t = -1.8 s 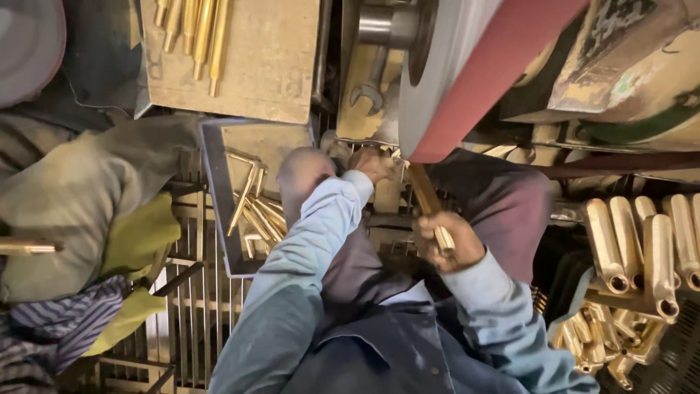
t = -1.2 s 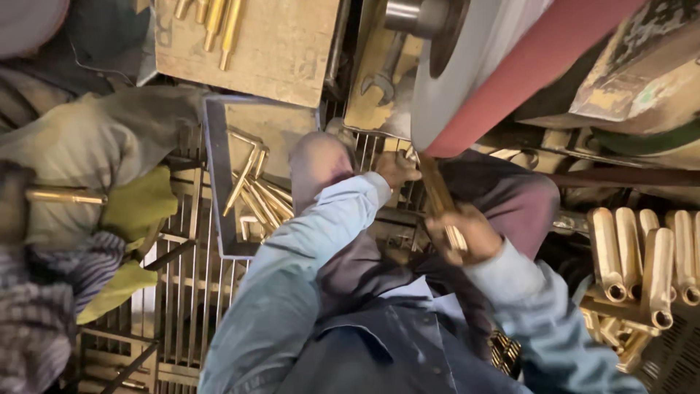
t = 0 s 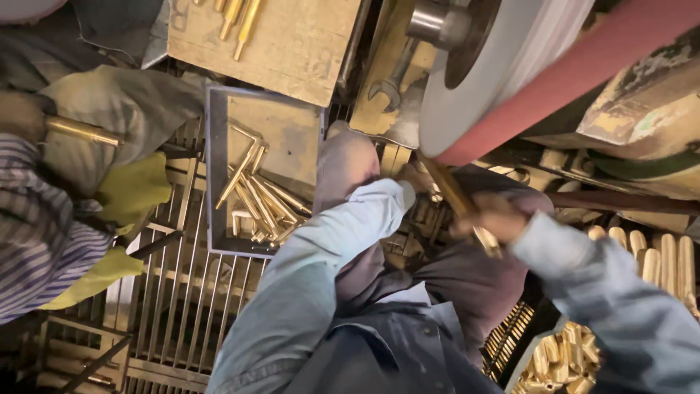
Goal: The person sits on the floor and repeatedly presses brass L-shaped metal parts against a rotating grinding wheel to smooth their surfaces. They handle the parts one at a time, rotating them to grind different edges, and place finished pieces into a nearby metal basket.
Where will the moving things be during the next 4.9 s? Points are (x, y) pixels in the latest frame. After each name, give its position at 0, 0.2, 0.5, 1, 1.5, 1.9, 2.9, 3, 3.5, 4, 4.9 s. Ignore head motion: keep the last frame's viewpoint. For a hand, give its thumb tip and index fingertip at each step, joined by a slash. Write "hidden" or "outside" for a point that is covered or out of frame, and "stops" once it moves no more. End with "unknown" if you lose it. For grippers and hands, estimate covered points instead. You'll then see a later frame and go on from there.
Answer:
brass L-shaped part: (454, 197) (467, 205) (446, 178) (450, 251) (438, 249) (436, 189) (414, 225) (421, 256) outside outside hidden
small grey pad: hidden hidden hidden (421, 183) (412, 174) (408, 157) (371, 164) (383, 190) (419, 222) (386, 195) (285, 134)
left hand: (451, 173)/(446, 165) (458, 174)/(455, 162) (425, 163)/(419, 150) (432, 196)/(437, 169) (430, 190)/(420, 168) (428, 161)/(425, 151) (383, 163)/(383, 152) (389, 193)/(394, 174) (423, 248)/(435, 217) (395, 204)/(398, 190) (297, 132)/(295, 127)
right hand: (460, 231)/(462, 229) (482, 253)/(474, 232) (477, 222)/(466, 205) (446, 307)/(447, 292) (432, 319)/(425, 291) (436, 217)/(425, 219) (429, 272)/(415, 257) (422, 301)/(416, 285) outside outside (536, 318)/(544, 310)

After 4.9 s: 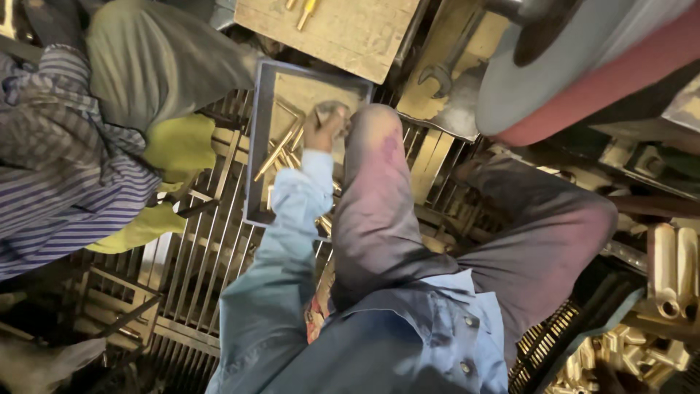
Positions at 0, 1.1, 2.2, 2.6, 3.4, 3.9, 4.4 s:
brass L-shaped part: hidden outside outside (291, 27) (292, 165) (295, 178) (287, 182)
small grey pad: (329, 113) hidden (346, 16) (308, 150) (316, 225) (309, 236) (300, 244)
left hand: (341, 111)/(339, 107) (284, 10)/(272, 0) outside (319, 132)/(311, 93) (308, 199)/(315, 197) (305, 215)/(311, 215) (296, 223)/(302, 215)
right hand: (565, 327)/(575, 321) (547, 350)/(563, 355) (539, 318)/(550, 330) (524, 284)/(544, 282) (531, 269)/(542, 263) (532, 274)/(539, 273) (532, 282)/(535, 278)

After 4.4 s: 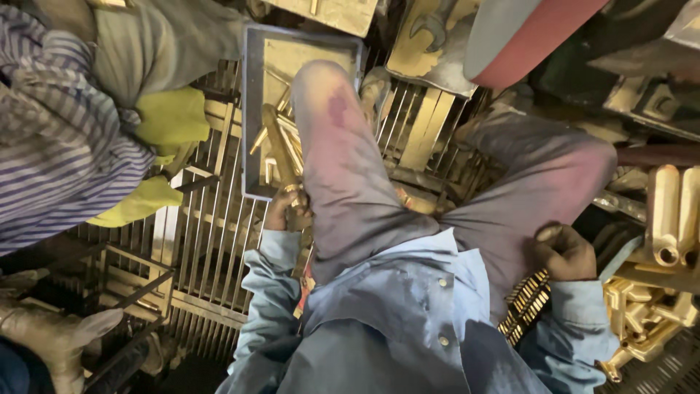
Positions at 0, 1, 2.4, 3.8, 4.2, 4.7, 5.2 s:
brass L-shaped part: (280, 151) (400, 188) (396, 124) (420, 85) (411, 92) stops
small grey pad: (297, 213) (324, 232) (377, 137) (402, 100) (394, 110) stops
left hand: (292, 193)/(299, 185) (332, 259)/(353, 231) (378, 126)/(384, 106) (410, 68)/(413, 76) (397, 92)/(403, 77) (396, 87)/(396, 82) (399, 95)/(402, 85)
right hand: (537, 244)/(540, 240) (432, 179)/(454, 137) (485, 149)/(461, 144) (477, 105)/(466, 98) (461, 166)/(470, 130) (462, 152)/(459, 139) (461, 155)/(465, 136)

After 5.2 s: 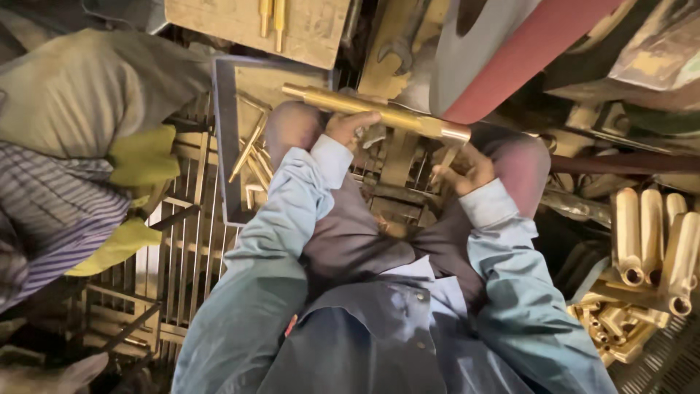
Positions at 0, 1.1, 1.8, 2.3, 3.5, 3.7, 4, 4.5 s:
brass L-shaped part: (388, 115) (398, 108) (404, 117) (410, 112) (472, 146) (477, 160) (483, 149) (486, 134)
small grey pad: (372, 135) (382, 127) (385, 138) (388, 131) (323, 165) (350, 135) (411, 132) (417, 125)
left hand: (373, 116)/(376, 106) (388, 111)/(392, 97) (392, 126)/(398, 109) (401, 91)/(406, 96) (340, 175)/(319, 145) (364, 152)/(353, 119) (427, 141)/(434, 127) (438, 122)/(445, 124)
right hand: (438, 171)/(441, 152) (443, 175)/(452, 149) (450, 178)/(459, 155) (474, 145)/(462, 147) (484, 200)/(504, 177) (494, 189)/(523, 170) (496, 167)/(519, 145) (493, 152)/(526, 140)

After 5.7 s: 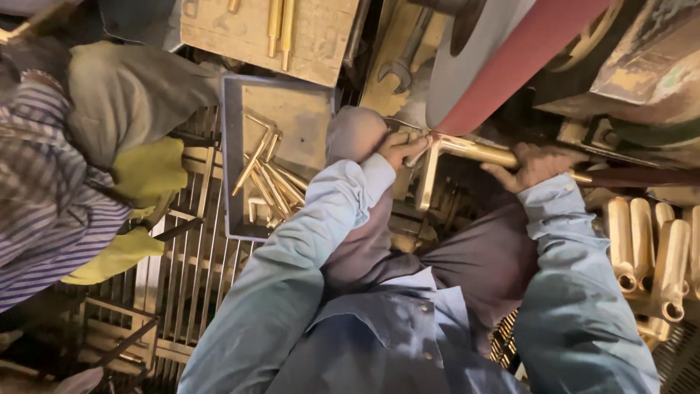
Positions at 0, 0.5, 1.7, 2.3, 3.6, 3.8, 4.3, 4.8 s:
brass L-shaped part: (483, 153) (479, 155) (463, 153) (445, 152) (485, 165) (482, 162) (487, 154) (461, 152)
small grey pad: (413, 142) (407, 139) (394, 135) (389, 141) (407, 146) (406, 144) (405, 139) (395, 142)
left hand: (425, 139)/(433, 139) (418, 146)/(419, 148) (403, 140)/(403, 140) (395, 128)/(403, 134) (413, 117)/(420, 129) (412, 116)/(418, 128) (409, 119)/(414, 126) (400, 123)/(401, 132)
right hand: (483, 170)/(515, 157) (480, 170)/(516, 164) (462, 166)/(495, 156) (460, 171)/(469, 154) (507, 175)/(517, 167) (505, 166)/(507, 162) (509, 168)/(525, 159) (494, 152)/(495, 153)

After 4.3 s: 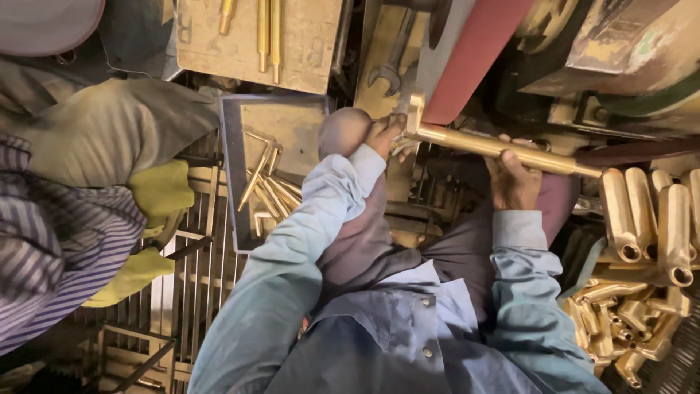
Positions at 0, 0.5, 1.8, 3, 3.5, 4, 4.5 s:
brass L-shaped part: (483, 146) (458, 147) (484, 144) (469, 155) (460, 146) (454, 143) (461, 140)
small grey pad: (401, 140) (391, 144) (403, 141) (389, 157) (388, 147) (390, 148) (381, 126)
left hand: (402, 120)/(409, 127) (395, 125)/(397, 134) (408, 116)/(413, 126) (389, 137)/(396, 139) (388, 121)/(394, 128) (389, 124)/(399, 137) (394, 135)/(392, 117)
right hand: (506, 156)/(521, 146) (490, 143)/(491, 144) (508, 159)/(521, 141) (492, 160)/(497, 148) (481, 150)/(483, 142) (477, 135)/(470, 140) (481, 148)/(491, 134)

